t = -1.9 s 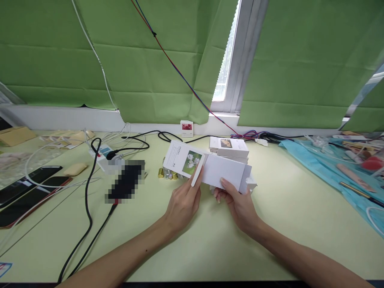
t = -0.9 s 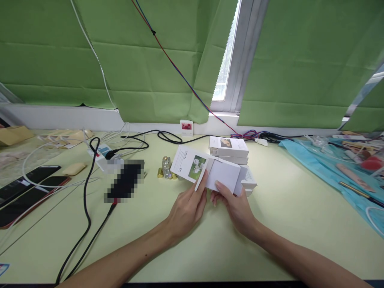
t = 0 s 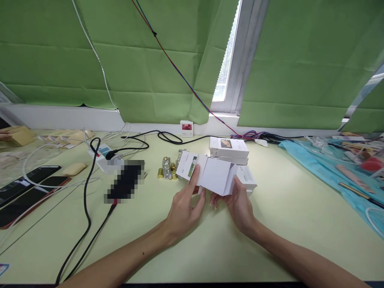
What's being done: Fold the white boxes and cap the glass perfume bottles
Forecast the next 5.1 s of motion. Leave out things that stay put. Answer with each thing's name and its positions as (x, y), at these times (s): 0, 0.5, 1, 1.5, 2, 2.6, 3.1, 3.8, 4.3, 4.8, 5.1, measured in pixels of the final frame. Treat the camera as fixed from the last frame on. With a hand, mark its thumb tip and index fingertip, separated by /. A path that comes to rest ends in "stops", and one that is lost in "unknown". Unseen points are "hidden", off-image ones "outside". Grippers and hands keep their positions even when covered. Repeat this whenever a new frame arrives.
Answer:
white carton with green flower picture: (204, 171) (207, 173) (207, 174) (207, 174) (207, 175) (208, 177) stops
left hand: (204, 192)/(197, 166) (203, 192)/(197, 165) (204, 192)/(198, 165) (208, 196)/(202, 167) (206, 194)/(204, 168) (202, 191)/(203, 169) stops
right hand: (234, 174)/(215, 180) (231, 179)/(222, 192) (223, 184)/(225, 195) (218, 186)/(225, 198) (214, 188)/(226, 202) (212, 191)/(216, 204) (211, 192)/(214, 205) (210, 192)/(217, 207) (210, 193)/(216, 206) (210, 193)/(212, 201) (210, 195)/(211, 203)

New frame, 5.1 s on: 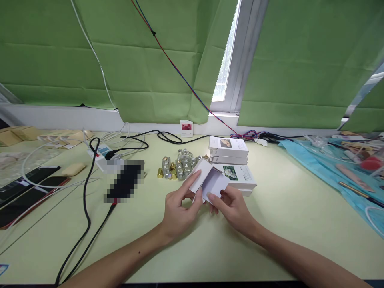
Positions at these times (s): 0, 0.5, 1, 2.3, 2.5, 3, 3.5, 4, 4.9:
left hand: (200, 191)/(202, 171) (199, 188)/(199, 172) (197, 189)/(203, 180) (191, 191)/(205, 191) (191, 193)/(205, 193) (193, 196)/(207, 200) (194, 192)/(203, 193) (188, 180)/(196, 181) (206, 194)/(209, 187)
right hand: (209, 194)/(211, 202) (208, 196)/(210, 205) (207, 198)/(210, 207) (219, 186)/(223, 169) (218, 187)/(223, 168) (218, 187)/(227, 170) (218, 185)/(228, 169) (218, 186)/(225, 169) (218, 187)/(226, 173)

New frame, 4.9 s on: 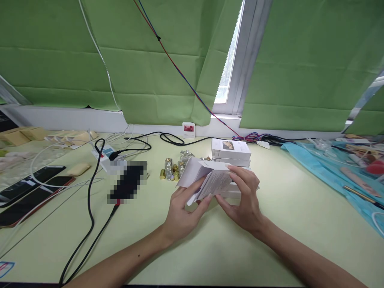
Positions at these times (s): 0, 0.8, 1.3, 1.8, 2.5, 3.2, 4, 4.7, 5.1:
white carton with green flower picture: (206, 178) (209, 178) (212, 191) (212, 197) (211, 193) (211, 184) (213, 190) (215, 185) (218, 181)
left hand: (208, 196)/(212, 189) (207, 194)/(212, 205) (208, 206)/(216, 198) (213, 207)/(209, 198) (213, 212)/(209, 178) (212, 201)/(207, 180) (215, 210)/(217, 190) (214, 202)/(214, 183) (209, 198)/(210, 195)
right hand: (221, 189)/(230, 175) (217, 190)/(236, 166) (242, 187)/(238, 163) (234, 201)/(221, 172) (224, 212)/(217, 173) (216, 202)/(220, 167) (215, 205)/(213, 175) (218, 198)/(217, 170) (220, 194)/(219, 168)

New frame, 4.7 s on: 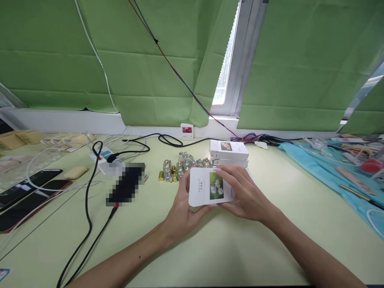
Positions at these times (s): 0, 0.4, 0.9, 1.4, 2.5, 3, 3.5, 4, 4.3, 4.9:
white carton with green flower picture: (214, 186) (216, 182) (219, 179) (225, 171) (228, 170) (227, 170) (230, 171) stops
left hand: (212, 203)/(212, 184) (207, 199)/(209, 196) (213, 207)/(211, 205) (212, 206)/(219, 182) (211, 208)/(213, 177) (209, 203)/(210, 177) (200, 191)/(205, 185) (183, 173)/(186, 171) (170, 167)/(168, 157) (172, 166)/(167, 155)
right hand: (217, 199)/(215, 171) (218, 195)/(217, 169) (223, 191)/(220, 166) (228, 185)/(223, 162) (231, 182)/(224, 168) (225, 188)/(217, 180) (212, 205)/(203, 195) (213, 202)/(204, 193) stops

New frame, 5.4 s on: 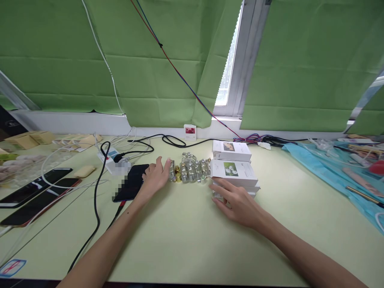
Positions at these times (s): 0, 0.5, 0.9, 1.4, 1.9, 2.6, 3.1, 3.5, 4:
left hand: (169, 160)/(162, 158) (168, 158)/(163, 158) (174, 163)/(167, 156) (175, 168)/(173, 162) stops
right hand: (217, 198)/(208, 190) (216, 199)/(208, 191) (216, 200)/(208, 191) (216, 202)/(208, 193) (215, 204)/(207, 195) (214, 206)/(206, 198) stops

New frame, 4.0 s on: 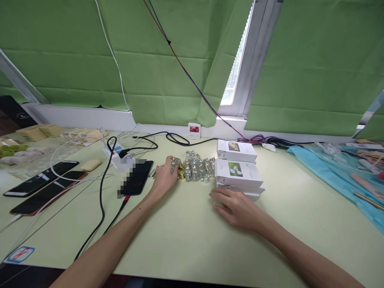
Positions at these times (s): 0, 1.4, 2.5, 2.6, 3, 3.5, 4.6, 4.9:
clear glass perfume bottle: (175, 166) (179, 160) (200, 187) (201, 187) (201, 187) (203, 188) (209, 193) (208, 193)
left hand: (176, 166)/(175, 159) (184, 161)/(178, 151) (206, 191)/(208, 177) (207, 191)/(208, 177) (208, 192)/(208, 179) (205, 182)/(209, 176) (205, 173)/(208, 179) (203, 174)/(206, 180)
right hand: (217, 206)/(210, 199) (216, 206)/(210, 201) (216, 207)/(209, 199) (216, 207)/(209, 199) (216, 207)/(209, 199) (215, 208)/(209, 197) (211, 205)/(206, 181) (212, 203)/(206, 184)

